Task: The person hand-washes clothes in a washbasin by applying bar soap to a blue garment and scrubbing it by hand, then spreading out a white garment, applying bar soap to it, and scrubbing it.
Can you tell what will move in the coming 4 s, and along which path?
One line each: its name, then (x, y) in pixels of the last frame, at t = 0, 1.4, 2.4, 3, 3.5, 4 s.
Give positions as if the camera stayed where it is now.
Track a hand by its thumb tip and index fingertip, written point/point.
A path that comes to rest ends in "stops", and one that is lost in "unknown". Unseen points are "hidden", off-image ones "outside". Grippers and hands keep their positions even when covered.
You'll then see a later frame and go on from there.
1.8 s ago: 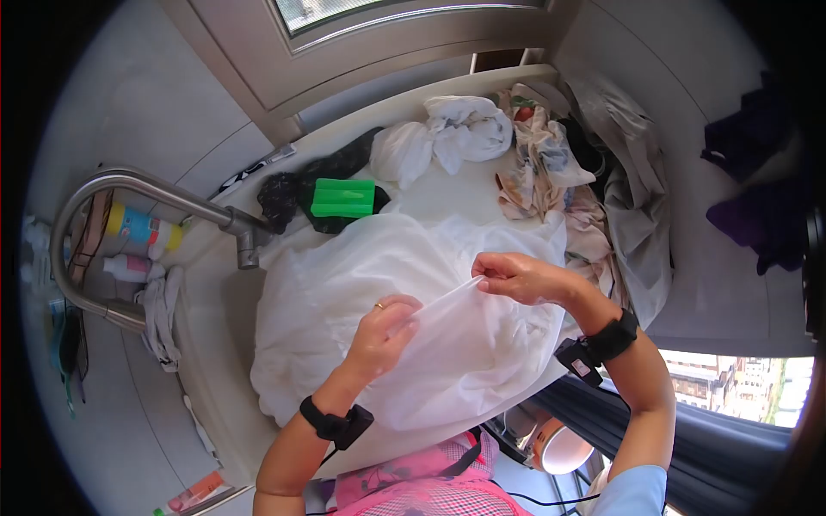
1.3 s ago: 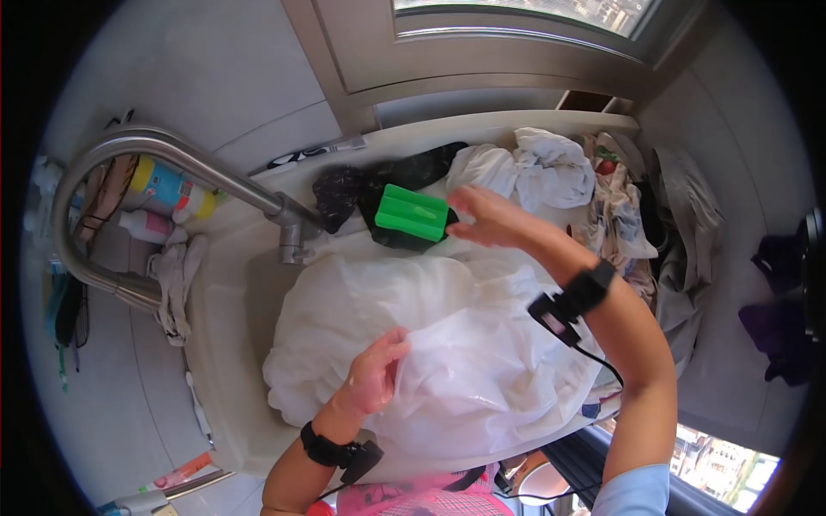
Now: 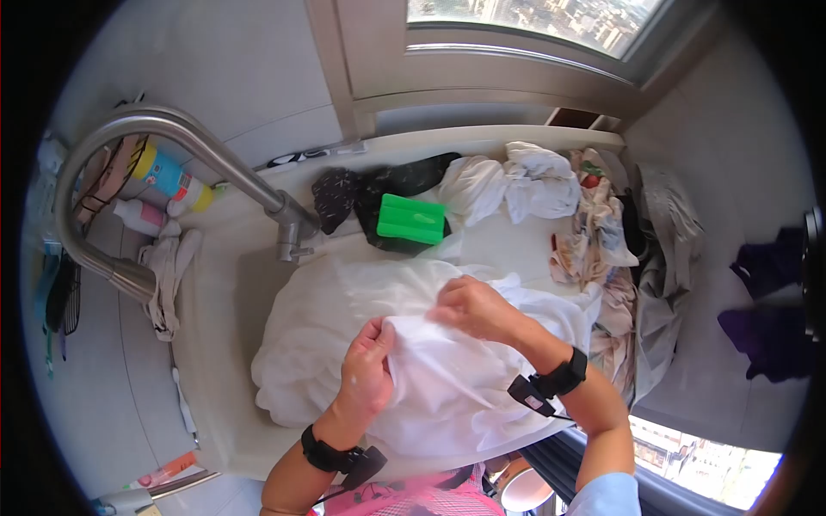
white garment: (419, 355) (435, 361) (407, 389) (408, 384) (402, 368) (402, 356)
left hand: (388, 322)/(400, 319) (401, 369)/(419, 378) (356, 397)/(384, 414) (357, 384)/(387, 395) (441, 425)/(444, 414) (314, 354)/(310, 326)
right hand: (431, 312)/(446, 316) (403, 358)/(413, 374) (451, 362)/(450, 391) (447, 381)/(456, 391) (430, 383)/(442, 388) (482, 329)/(497, 317)

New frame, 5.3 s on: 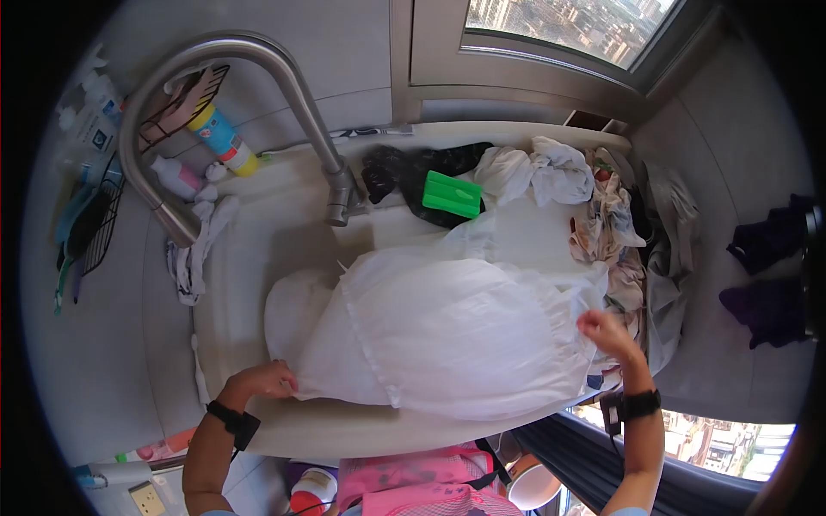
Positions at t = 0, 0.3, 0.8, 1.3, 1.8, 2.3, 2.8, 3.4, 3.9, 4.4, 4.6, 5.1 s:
white garment: (439, 329) (437, 331) (453, 330) (439, 337) (486, 222) (484, 310) (462, 327) (475, 328) (462, 338) (466, 338) (458, 346) (452, 350)
left hand: (288, 391)/(294, 386) (308, 348)/(307, 321) (348, 347)/(351, 335) (309, 399)/(305, 394) (155, 201)/(174, 205) (304, 368)/(312, 361) (340, 360)/(343, 344) (362, 323)/(350, 328) (351, 363)/(348, 349) (366, 385)/(366, 379) (361, 419)/(361, 412) (354, 303)/(361, 278)
right hand: (580, 328)/(579, 325) (546, 272)/(543, 274) (508, 323)/(518, 313) (517, 402)/(506, 394) (733, 130)/(731, 115) (640, 360)/(632, 333) (595, 297)/(591, 298) (585, 246)/(585, 255) (588, 373)/(587, 378) (601, 382)/(597, 387) (579, 399)/(577, 404) (536, 302)/(535, 294)

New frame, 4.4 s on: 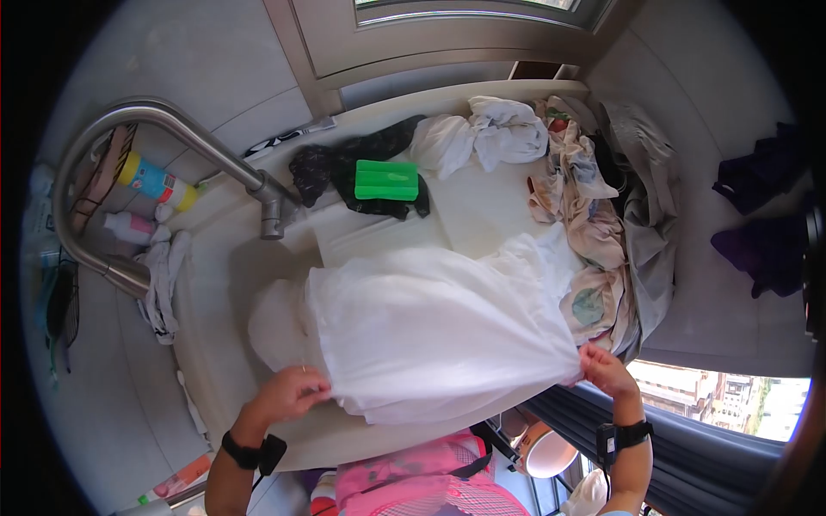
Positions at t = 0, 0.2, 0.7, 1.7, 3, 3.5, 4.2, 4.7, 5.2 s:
white garment: (426, 329) (423, 337) (420, 340) (399, 330) (404, 334) (422, 330) (430, 316) (432, 318) (435, 328)
left hand: (326, 397)/(325, 390) (331, 429)/(331, 421) (307, 313)/(308, 287) (271, 359)/(273, 342) (271, 351)/(268, 319) (293, 343)/(290, 332) (451, 117)/(460, 49) (312, 292)/(303, 267) (269, 369)/(269, 371)
right hand: (583, 357)/(580, 363) (562, 377)/(562, 382) (491, 282)/(490, 271) (531, 368)/(530, 360) (556, 340)/(552, 334) (459, 375)/(466, 348) (573, 398)/(555, 381) (565, 383)/(562, 376) (565, 383)/(564, 382)

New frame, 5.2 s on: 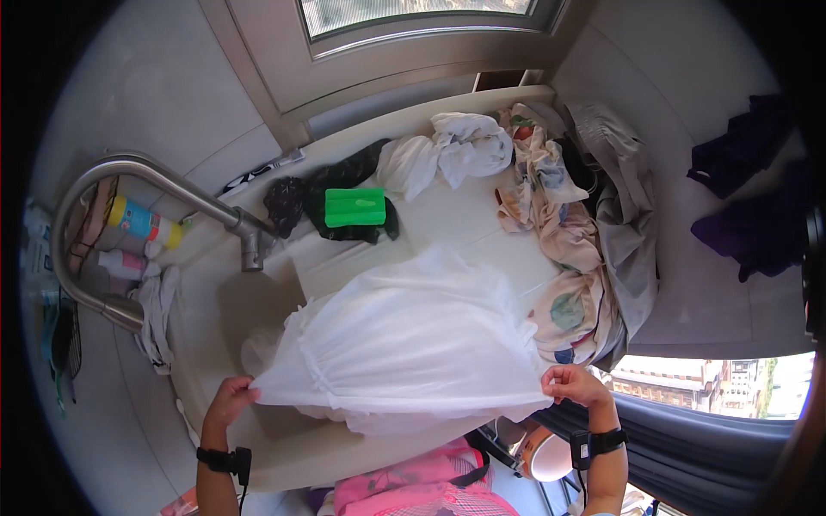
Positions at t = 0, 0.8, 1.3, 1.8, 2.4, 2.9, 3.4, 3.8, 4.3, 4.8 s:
white garment: (413, 346) (416, 334) (394, 341) (378, 331) (380, 337) (381, 352) (389, 359) (375, 369) (362, 366) (364, 355)
left hand: (258, 393)/(259, 395) (412, 356)/(413, 349) (362, 316)/(363, 318) (357, 320)/(359, 310) (365, 330)/(365, 305) (368, 321)/(373, 316) (361, 339)/(382, 341) (360, 353)/(377, 355) (351, 356)/(368, 362) (359, 352)/(372, 352)
right hand: (546, 390)/(545, 389) (530, 371)/(531, 364) (459, 253)/(454, 239) (361, 219)/(338, 184) (364, 235)/(359, 199) (398, 303)/(405, 304) (367, 351)/(371, 360) (348, 390)/(360, 398) (341, 420)/(351, 425) (344, 380)/(351, 388)

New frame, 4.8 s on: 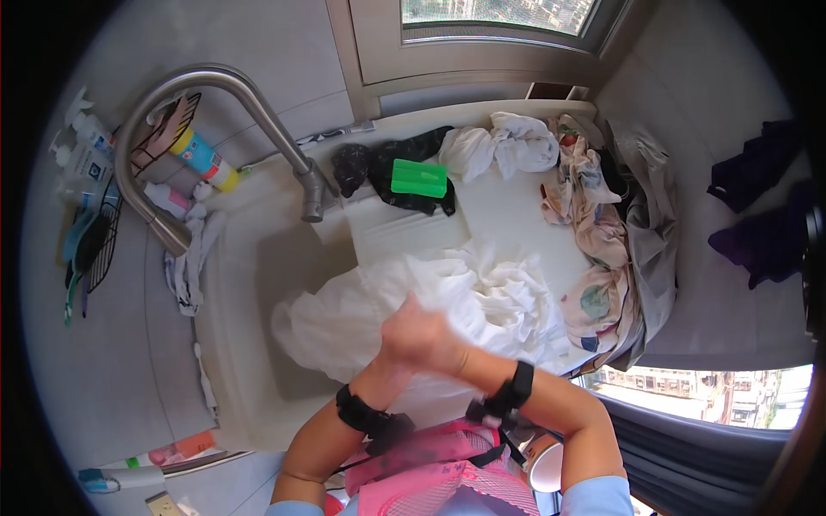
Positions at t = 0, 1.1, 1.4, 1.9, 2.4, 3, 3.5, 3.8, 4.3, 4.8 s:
white garment: (419, 303) (423, 321) (427, 318) (424, 321) (419, 325) (400, 295) (318, 161) (406, 277) (428, 313) (441, 311)
left hand: (413, 301)/(424, 306) (397, 283)/(424, 305) (408, 320)/(410, 326) (391, 303)/(403, 316) (369, 320)/(368, 306) (220, 283)/(224, 273) (126, 228)/(131, 214) (251, 350)/(257, 338) (307, 396)/(309, 380) (279, 375)/(280, 368)
right hand: (398, 323)/(404, 331) (427, 261)/(454, 280) (470, 251)/(480, 289) (447, 301)/(462, 301) (500, 299)/(509, 296) (564, 212)/(545, 221) outside (656, 245)/(645, 238) (605, 371)/(592, 350) (587, 345)/(580, 343)

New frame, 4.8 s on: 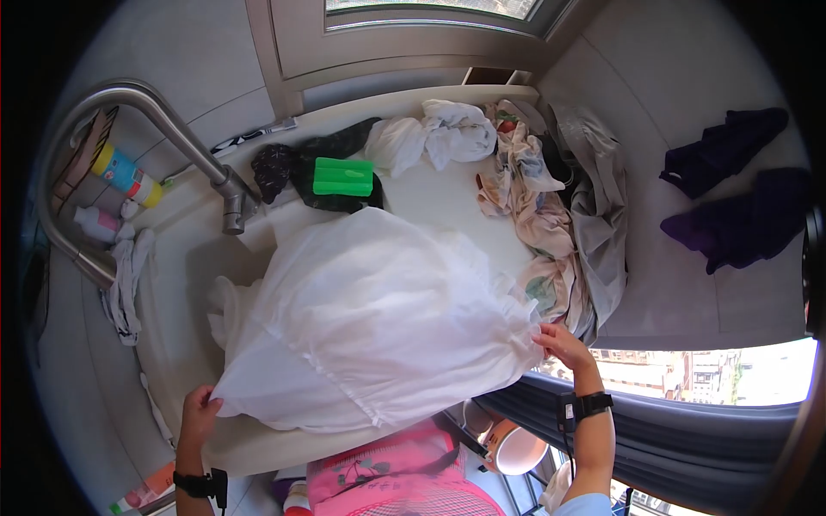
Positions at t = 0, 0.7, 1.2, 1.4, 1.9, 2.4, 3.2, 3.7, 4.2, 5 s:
white garment: (374, 320) (350, 328) (301, 343) (243, 277) (347, 307) (370, 319) (365, 320) (365, 263) (385, 319) (379, 324)
left hand: (222, 401)/(222, 394) (210, 424)/(213, 417) (166, 392)/(169, 384) (85, 324)/(91, 311) (211, 409)/(212, 397) (239, 401)/(237, 392) (225, 362)/(214, 334) (113, 262)/(120, 253) (257, 415)/(254, 407) (253, 358)/(255, 347)
right hand: (534, 341)/(527, 338) (509, 321)/(497, 319) (439, 235)/(422, 246) (507, 71)/(469, 67) (560, 337)/(554, 323) (499, 261)/(493, 256) (484, 251)/(492, 260) (531, 132)/(510, 128) (571, 327)/(567, 328) (478, 242)/(475, 242)

